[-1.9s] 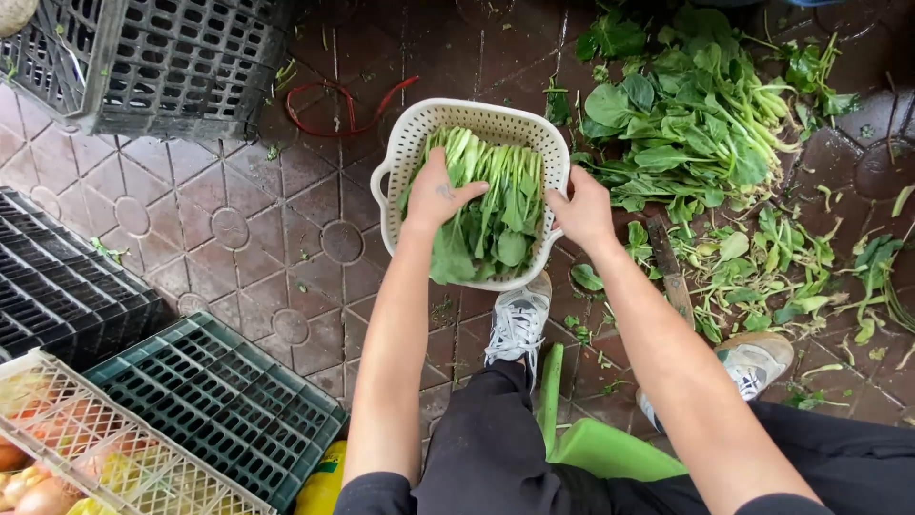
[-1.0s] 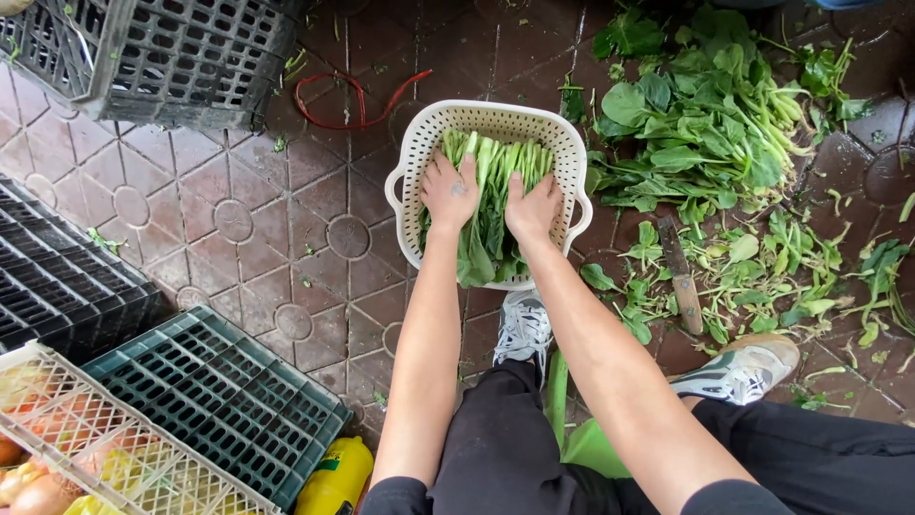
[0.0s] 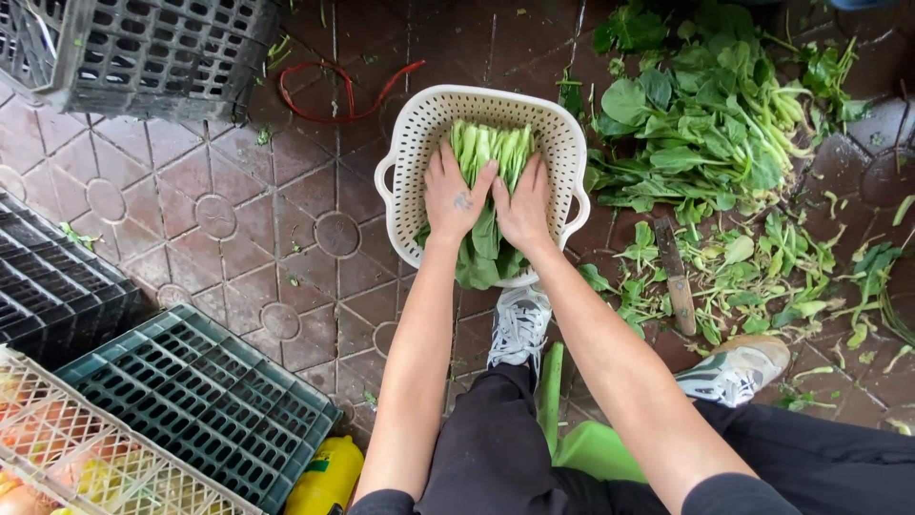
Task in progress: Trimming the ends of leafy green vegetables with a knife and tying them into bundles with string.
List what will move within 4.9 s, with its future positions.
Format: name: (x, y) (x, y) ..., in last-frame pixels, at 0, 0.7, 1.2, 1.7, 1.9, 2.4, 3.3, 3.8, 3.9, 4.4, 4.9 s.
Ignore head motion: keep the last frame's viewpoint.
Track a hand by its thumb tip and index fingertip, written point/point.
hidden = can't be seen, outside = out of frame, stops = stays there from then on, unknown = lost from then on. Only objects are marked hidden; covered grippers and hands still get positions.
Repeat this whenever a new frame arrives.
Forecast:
bunch of trimmed leafy greens: (489, 200) (486, 198) (490, 200) (486, 198) (485, 200) (487, 200) (490, 181) stops
left hand: (497, 162)/(443, 140) (460, 150)/(449, 147) (495, 151)/(450, 145) (450, 147)/(446, 143) (447, 153)/(448, 149) (451, 158)/(446, 145) (495, 144)/(445, 120) (497, 147)/(443, 113) (496, 149)/(440, 112) (473, 134)/(443, 119) (457, 136)/(439, 128)
right hand: (495, 179)/(535, 153) (517, 174)/(527, 153) (516, 173)/(528, 162) (512, 165)/(533, 150) (496, 170)/(533, 151) (510, 166)/(539, 151) (499, 154)/(537, 123) (503, 153)/(539, 114) (500, 159)/(535, 117) (501, 180)/(532, 134) (682, 247)/(707, 240)

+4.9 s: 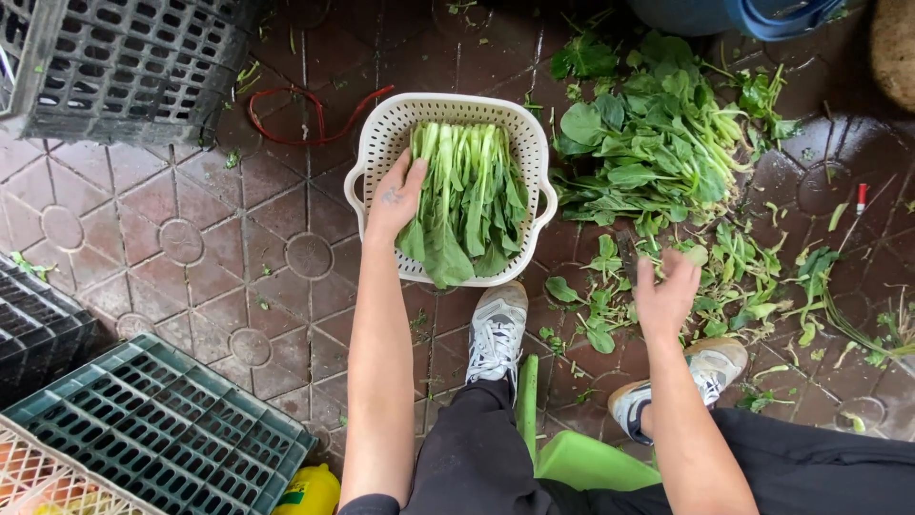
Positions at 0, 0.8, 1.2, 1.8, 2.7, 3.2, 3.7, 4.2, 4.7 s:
wooden-handled knife: (635, 265) (670, 300) (536, 313) (789, 304) (774, 287) stops
red string: (317, 119) (317, 119) (317, 119) (317, 119) (712, 323) (588, 279) (582, 296) (617, 306) (617, 306)
pile of leaf and stem scraps: (708, 283) (708, 283) (676, 288) (811, 315) (819, 298) stops
left hand: (423, 158)/(406, 150) (407, 164)/(398, 152) (385, 263)/(373, 241) (325, 171)/(317, 146) (667, 401)/(681, 395) (480, 295)/(480, 292) (465, 281)/(465, 280) (402, 307)/(392, 330) (426, 133)/(403, 140)
right hand: (640, 258)/(663, 251) (651, 297)/(674, 286) (532, 316)/(536, 310) (798, 302)/(802, 308) (851, 376)/(823, 382) (709, 293)/(711, 290) (706, 315)/(710, 316) (776, 279)/(788, 265) (496, 153)/(526, 148)

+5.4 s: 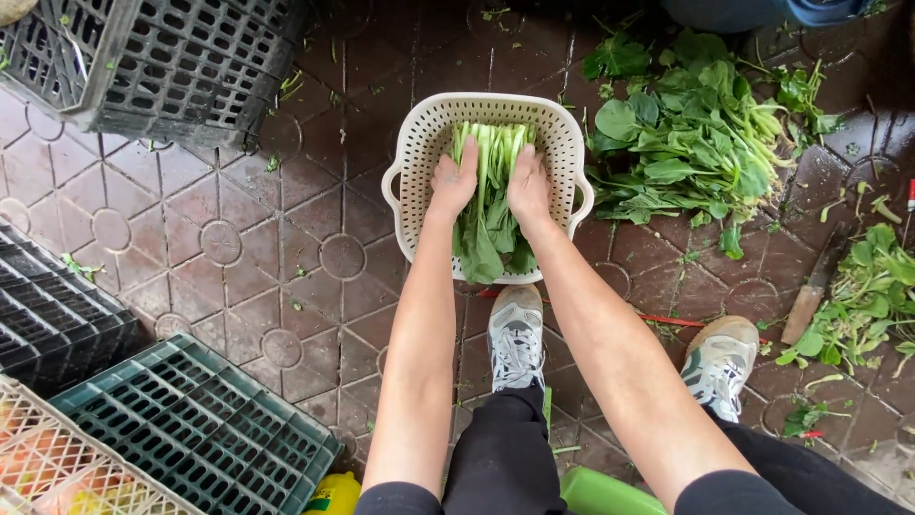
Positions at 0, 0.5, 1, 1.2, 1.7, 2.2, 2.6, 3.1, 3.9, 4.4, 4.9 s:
bunch of trimmed leafy greens: (492, 196) (490, 197) (490, 192) (519, 195) (668, 326) (603, 329) (603, 332) (601, 332) (606, 330) (608, 333) (610, 338)
left hand: (473, 133)/(445, 158) (510, 149)/(450, 155) (510, 153)/(449, 141) (542, 196)/(457, 144) (724, 321)/(635, 264) (632, 304)/(573, 287) (643, 309)/(578, 289) (599, 292)/(574, 278) (585, 286)/(574, 278) (614, 297)/(585, 279) (672, 323)/(584, 287)
right hand: (527, 139)/(539, 151) (509, 155)/(532, 149) (516, 168)/(536, 141) (550, 190)/(580, 139) (718, 321)/(747, 286) (634, 311)/(653, 292) (635, 308)/(651, 292) (632, 310)/(656, 295) (620, 315)/(668, 297) (620, 311)/(662, 297) (675, 319)/(657, 297)

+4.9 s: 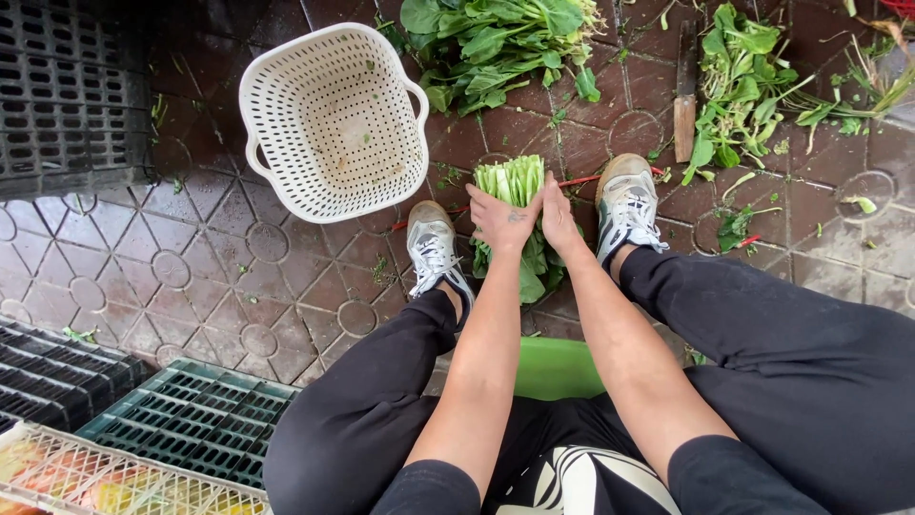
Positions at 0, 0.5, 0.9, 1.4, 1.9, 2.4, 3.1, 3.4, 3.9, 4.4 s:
wooden-handled knife: (685, 93) (685, 93) (685, 93) (685, 93) (685, 93) (683, 101) (526, 120) (521, 148) (525, 127) (528, 144)
right hand: (552, 179)/(546, 170) (542, 189)/(540, 172) (539, 192)/(536, 171) (565, 178)/(570, 173) (628, 74)/(654, 86) (667, 140)/(689, 123) (541, 124)/(526, 123) (545, 142)/(533, 141) (546, 137)/(536, 127) (558, 147)/(548, 136)

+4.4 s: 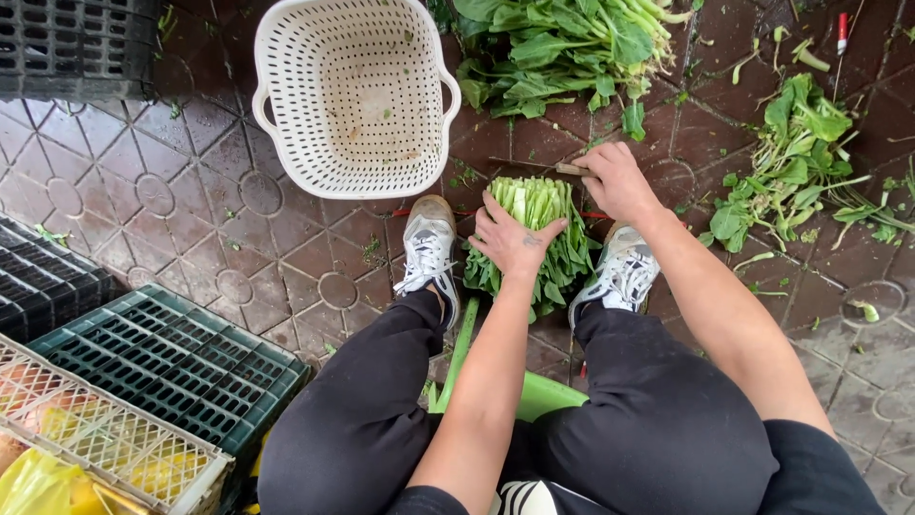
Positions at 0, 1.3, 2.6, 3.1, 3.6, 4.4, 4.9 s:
wooden-handled knife: (555, 167) (555, 176) (566, 187) (559, 154) stops
right hand: (584, 179)/(577, 166) (569, 179)/(562, 177) (581, 196)/(572, 189) (599, 174)/(609, 119) (581, 201)/(586, 195) (558, 223)/(567, 210) (558, 221)/(554, 209)

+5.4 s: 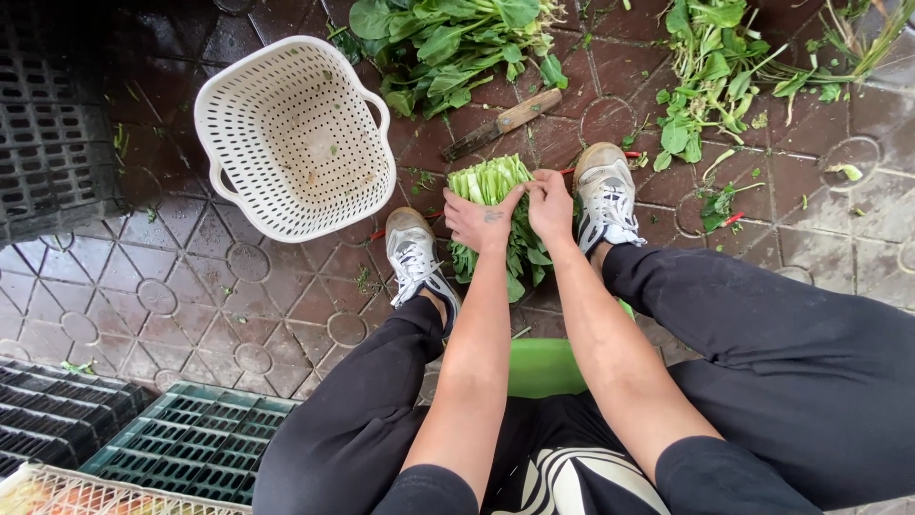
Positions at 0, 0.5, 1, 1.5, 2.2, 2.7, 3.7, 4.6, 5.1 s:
right hand: (536, 187)/(536, 175) (526, 181)/(522, 171) (526, 184)/(531, 169) (526, 185)/(520, 165) (521, 171)/(517, 159) (524, 177)/(519, 176) (519, 191)/(518, 169) (531, 162)/(520, 181) (525, 161)/(522, 160)

